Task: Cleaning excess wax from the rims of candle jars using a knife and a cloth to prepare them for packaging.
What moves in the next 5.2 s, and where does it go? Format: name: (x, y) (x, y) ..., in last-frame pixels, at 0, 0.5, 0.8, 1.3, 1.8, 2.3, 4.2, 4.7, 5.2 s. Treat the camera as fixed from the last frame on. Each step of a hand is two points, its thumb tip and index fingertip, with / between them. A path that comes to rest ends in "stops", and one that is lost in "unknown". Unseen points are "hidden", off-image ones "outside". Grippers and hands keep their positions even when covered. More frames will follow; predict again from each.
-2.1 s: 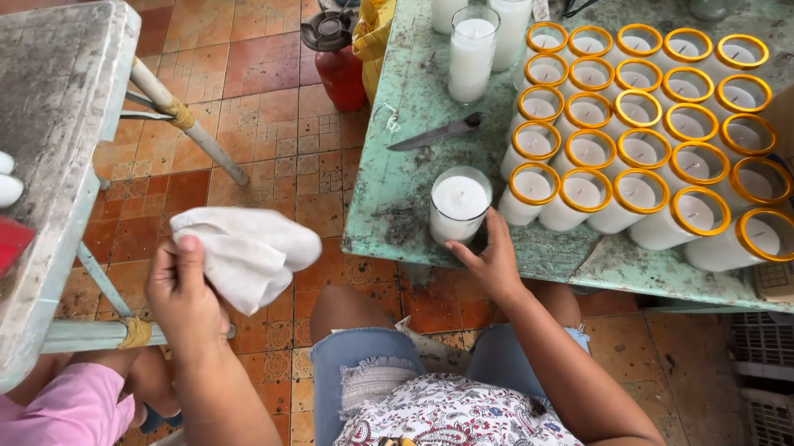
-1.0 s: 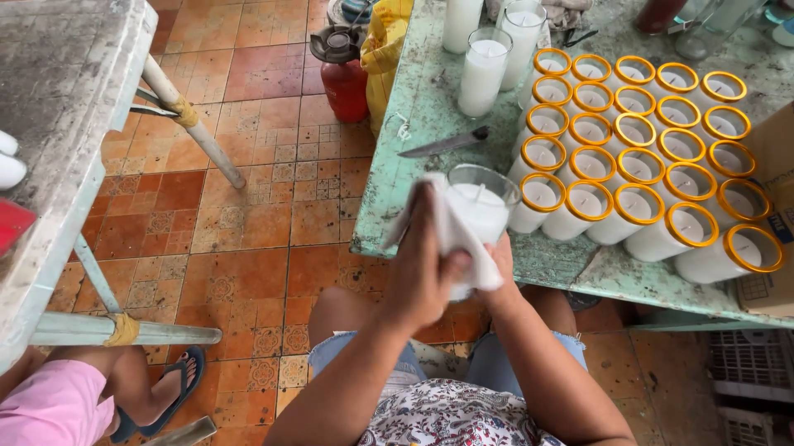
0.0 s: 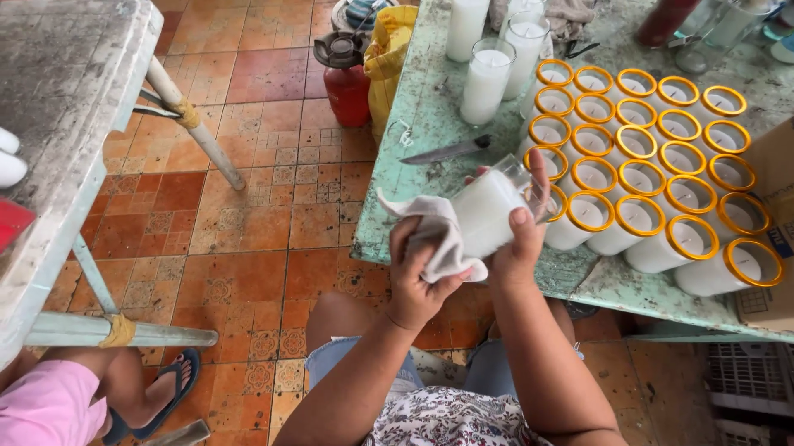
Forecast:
white cloth: (434, 235) (435, 264) (447, 344) (413, 307) (390, 286) (439, 240) (450, 214) stops
white candle in clear glass jar: (490, 211) (479, 266) (479, 257) (453, 289) (472, 213) (508, 225) (489, 76) stops
white candle in clear glass jar: (466, 27) (466, 27) (466, 27) (466, 27) (466, 27) (466, 27) (466, 27) (464, 13) outside
left hand: (467, 267)/(443, 235) (464, 264)/(475, 226) (436, 234)/(468, 247) (419, 239)/(437, 251) (378, 240)/(379, 241) (451, 212)/(413, 181) (447, 72)/(448, 23) (477, 32)/outside (443, 1)/outside
right hand: (513, 215)/(536, 152) (491, 297)/(529, 180) (529, 258)/(520, 166) (422, 321)/(500, 241) (437, 224)/(518, 168) (481, 243)/(597, 190) (442, 222)/(431, 223) unknown

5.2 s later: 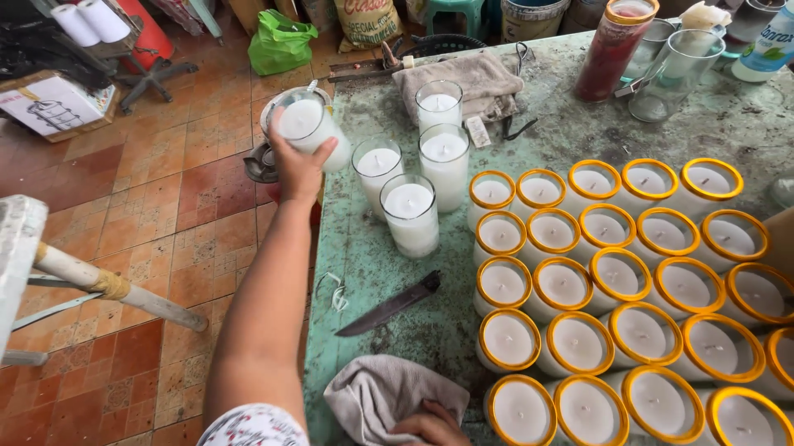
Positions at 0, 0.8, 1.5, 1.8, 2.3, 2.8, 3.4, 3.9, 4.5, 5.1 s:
white cloth: (391, 399) (391, 399) (391, 399) (391, 399) (391, 399) (391, 399) (391, 399) (391, 399) (391, 399) (404, 413)
white candle in clear glass jar: (311, 131) (351, 398) (390, 431) (282, 267) (335, 127) (376, 119) stops
black-handled knife: (391, 306) (391, 306) (391, 306) (391, 306) (391, 306) (391, 306) (391, 306) (398, 291) (329, 260) (360, 219)
left hand: (334, 139)/(279, 109) outside/(311, 385) outside/(354, 414) (287, 285)/(228, 235) (357, 139)/(318, 106) (379, 141)/(345, 99) (420, 239)/(380, 200) (409, 297)/(395, 282) (325, 248)/(313, 246) (296, 382)/(297, 364)
right hand: (405, 440)/(394, 437) outside/(446, 428) outside/(415, 388) outside/(377, 400) (390, 417)/(378, 407) (396, 415)/(375, 412) (383, 442)/(380, 414) outside/(379, 415) (383, 440)/(381, 410) (388, 431)/(386, 427)

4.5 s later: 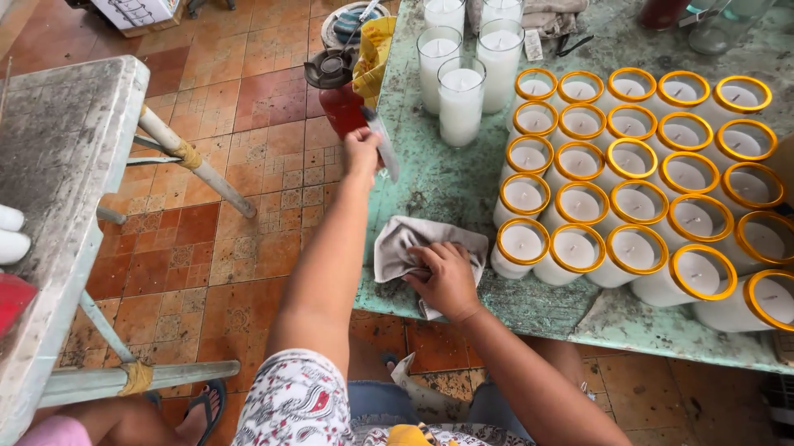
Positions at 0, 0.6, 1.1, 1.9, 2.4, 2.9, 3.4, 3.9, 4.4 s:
white cloth: (424, 256) (427, 266) outside hidden hidden hidden hidden hidden hidden
black-handled knife: (382, 142) (412, 115) stops
red tape dispenser: (12, 304) (12, 304) (12, 304) (12, 304) (12, 304) (12, 304) (12, 304) (403, 262) (415, 253)
left hand: (380, 132)/(369, 131) (350, 215)/(351, 206) (361, 270)/(364, 265) (174, 362)/(165, 352) outside (227, 311)/(283, 317) (329, 281)/(391, 290) (209, 252)/(272, 265) (357, 297)/(372, 295)
right hand: (408, 279)/(412, 253) (413, 271)/(414, 265) outside (439, 334)/(440, 318) (421, 309)/(421, 299) (413, 352)/(413, 325) (438, 296)/(459, 241) (414, 302)/(423, 255) (420, 296)/(431, 254)

